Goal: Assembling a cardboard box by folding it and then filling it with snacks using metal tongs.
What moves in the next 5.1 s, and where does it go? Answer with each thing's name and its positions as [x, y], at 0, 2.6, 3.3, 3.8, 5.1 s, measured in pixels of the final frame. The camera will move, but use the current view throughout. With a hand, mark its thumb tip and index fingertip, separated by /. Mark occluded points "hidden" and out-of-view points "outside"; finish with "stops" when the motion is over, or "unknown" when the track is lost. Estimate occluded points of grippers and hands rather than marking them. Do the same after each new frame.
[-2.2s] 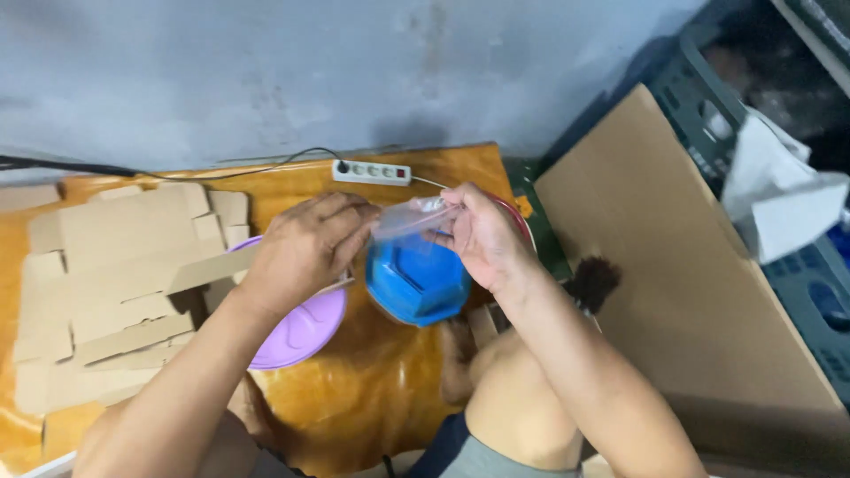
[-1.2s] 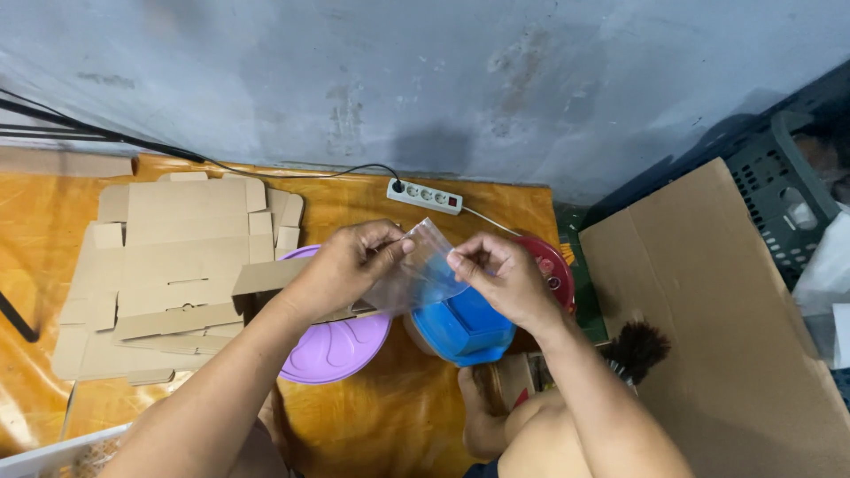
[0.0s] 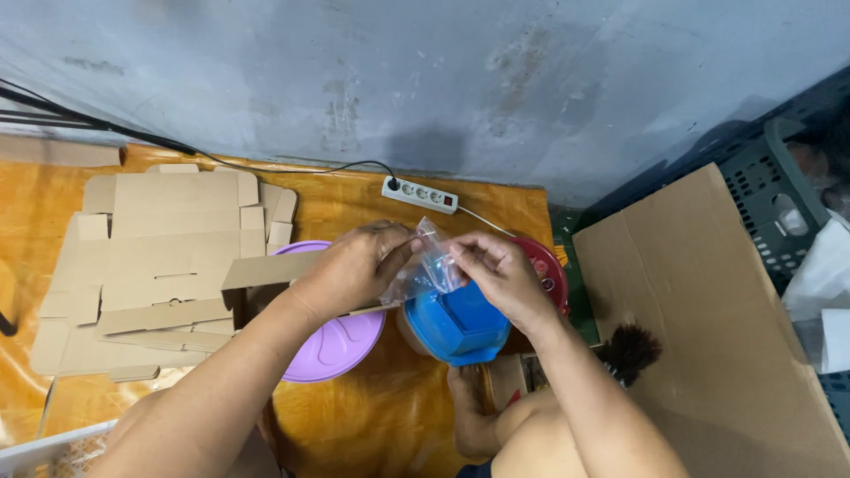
small clear zip bag: [428, 263] [349, 208] [379, 207] [354, 176] [342, 188]
metal tongs: hidden hidden [455, 313] [431, 272] [517, 261]
left hand: [417, 247]/[418, 252] [323, 185]/[324, 176] [360, 191]/[358, 183] [354, 183]/[357, 160] [306, 179]/[319, 166]
right hand: [452, 248]/[443, 249] outside [509, 394]/[509, 342] [467, 333]/[476, 295] [498, 306]/[513, 314]

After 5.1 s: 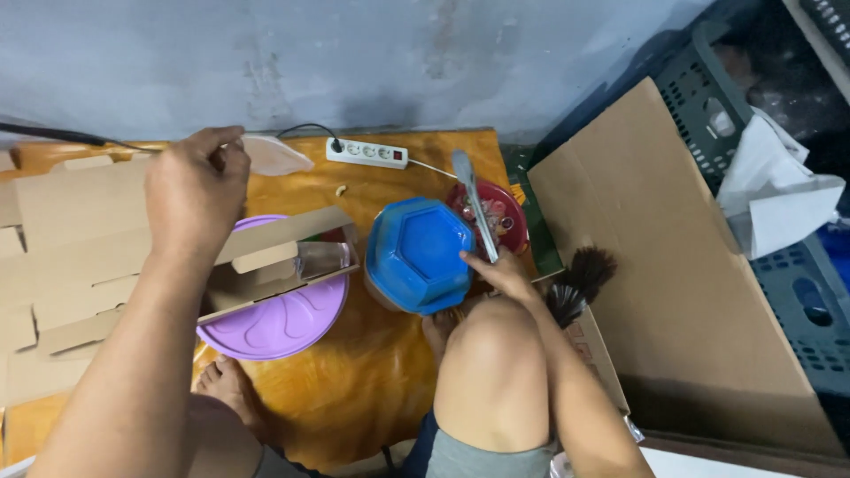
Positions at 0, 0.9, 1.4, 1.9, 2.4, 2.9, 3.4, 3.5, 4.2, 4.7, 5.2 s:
small clear zip bag: [272, 155] [263, 173] [284, 178] [310, 184] [355, 190] [427, 274] [417, 290] [419, 290] [413, 283] [405, 276] [404, 278]
metal tongs: [475, 206] [471, 197] [626, 239] [613, 284] [620, 274] [510, 230] [449, 246] [442, 251] [438, 246] [474, 250] [470, 247]
blue hexagonal lid: [421, 254] [420, 254] [557, 281] [554, 307] [552, 300] stops
right hand: [462, 254]/[480, 260] [467, 253]/[489, 249] [605, 293]/[619, 301] [594, 314]/[601, 340] [620, 310]/[639, 330] [538, 254]/[540, 234] [465, 248]/[464, 232] [464, 255]/[462, 241] [459, 250]/[459, 241] [519, 262]/[514, 253] [510, 260]/[511, 247]

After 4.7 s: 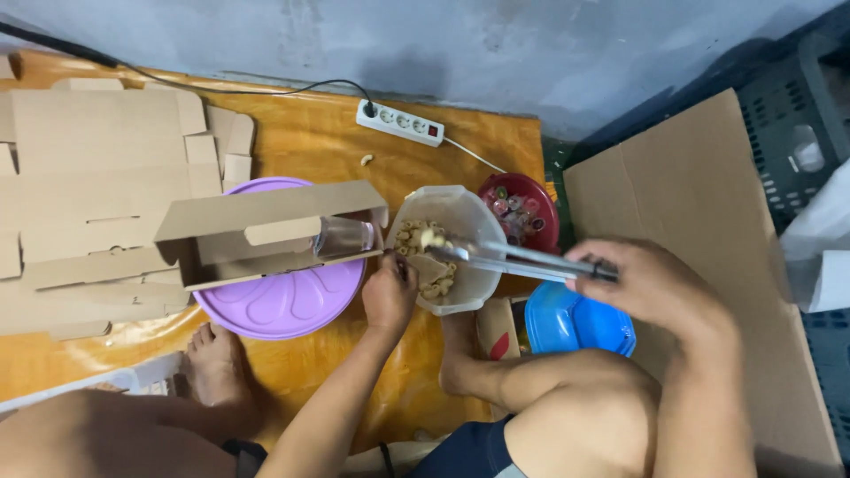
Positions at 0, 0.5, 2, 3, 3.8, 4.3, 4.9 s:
metal tongs: [521, 262] [513, 255] [492, 236] [482, 244] [475, 241] [521, 265] [503, 252]
right hand: [572, 286]/[567, 274] [558, 280]/[559, 264] [533, 251]/[534, 236] [507, 261]/[511, 248] [501, 252]/[503, 241] [571, 278]/[560, 267] [535, 267]/[538, 251]

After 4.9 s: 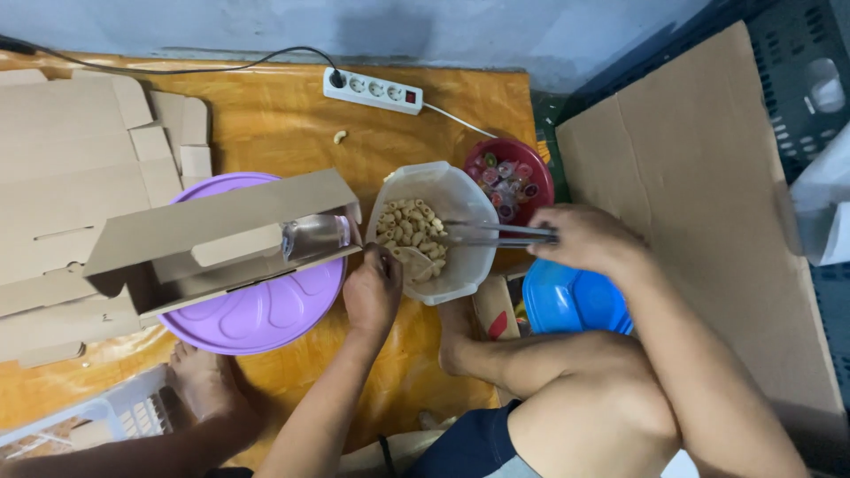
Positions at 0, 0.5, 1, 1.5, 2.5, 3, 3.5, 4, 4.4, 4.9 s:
metal tongs: [494, 235] [454, 255] [469, 229] [468, 237] [473, 233] [523, 244] [511, 227] [463, 221] [450, 215] [446, 213]
right hand: [530, 250]/[533, 231] [479, 262]/[476, 248] [488, 239]/[486, 223] [486, 247]/[492, 232] [495, 243]/[503, 231] [585, 267]/[572, 249] [561, 251]/[556, 238] [486, 236]/[490, 224] [475, 233]/[470, 211] [469, 224]/[473, 218]

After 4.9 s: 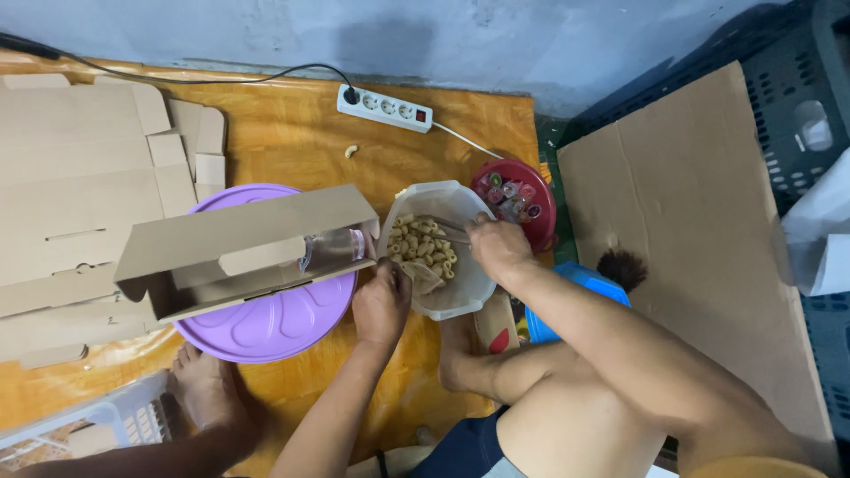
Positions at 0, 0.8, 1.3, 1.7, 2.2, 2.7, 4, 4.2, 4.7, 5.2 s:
metal tongs: [453, 231] [500, 237] [516, 291] [517, 270] [461, 233] [437, 234] [491, 233] [464, 223] [444, 228] [474, 230]
right hand: [474, 243]/[478, 237] [542, 252]/[540, 236] [569, 306]/[565, 282] [567, 294]/[561, 267] [493, 252]/[488, 227] [463, 247]/[461, 234] [528, 256]/[528, 233] [495, 242]/[489, 221] [466, 242]/[461, 222] [514, 244]/[515, 227]

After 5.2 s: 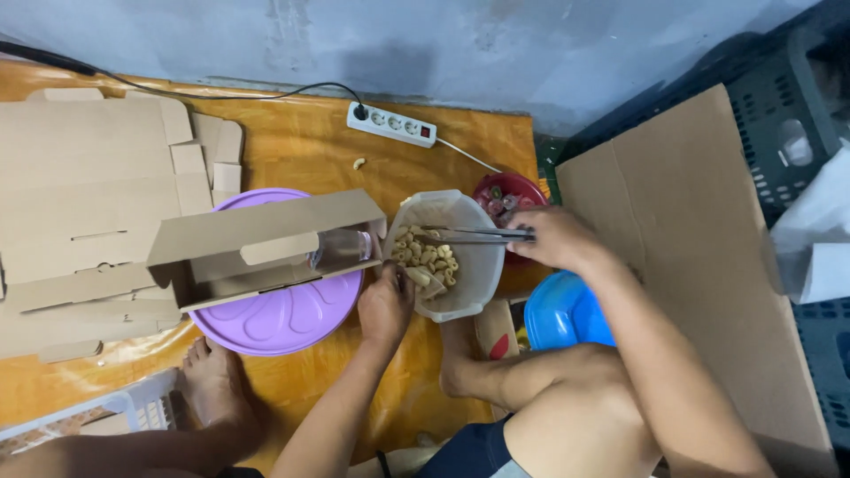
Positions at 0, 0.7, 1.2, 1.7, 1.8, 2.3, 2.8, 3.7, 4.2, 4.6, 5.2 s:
small clear zip bag: [425, 281] [424, 282] [424, 282] [424, 281] [425, 281] [426, 281] [429, 282] [476, 252] [468, 257] [480, 253] [485, 259]
metal tongs: [474, 235] [507, 269] [467, 234] [433, 231] [431, 232] [456, 232] [496, 248] [502, 283] [459, 282] [457, 283] [437, 286]
left hand: [406, 279]/[401, 279] [403, 278]/[398, 278] [403, 280]/[398, 281] [406, 281]/[401, 282] [408, 280]/[402, 281] [406, 278]/[400, 280] [408, 276]/[403, 275] [456, 222]/[444, 217] [438, 234]/[424, 226] [452, 232]/[439, 228] [457, 234]/[443, 229]
right hand: [512, 248]/[512, 232] [555, 288]/[550, 265] [494, 250]/[487, 231] [456, 239]/[454, 233] [456, 235]/[451, 235] [492, 240]/[486, 229] [534, 265]/[534, 244] [537, 311]/[540, 288] [486, 297]/[494, 278] [481, 295]/[490, 276] [459, 298]/[465, 287]

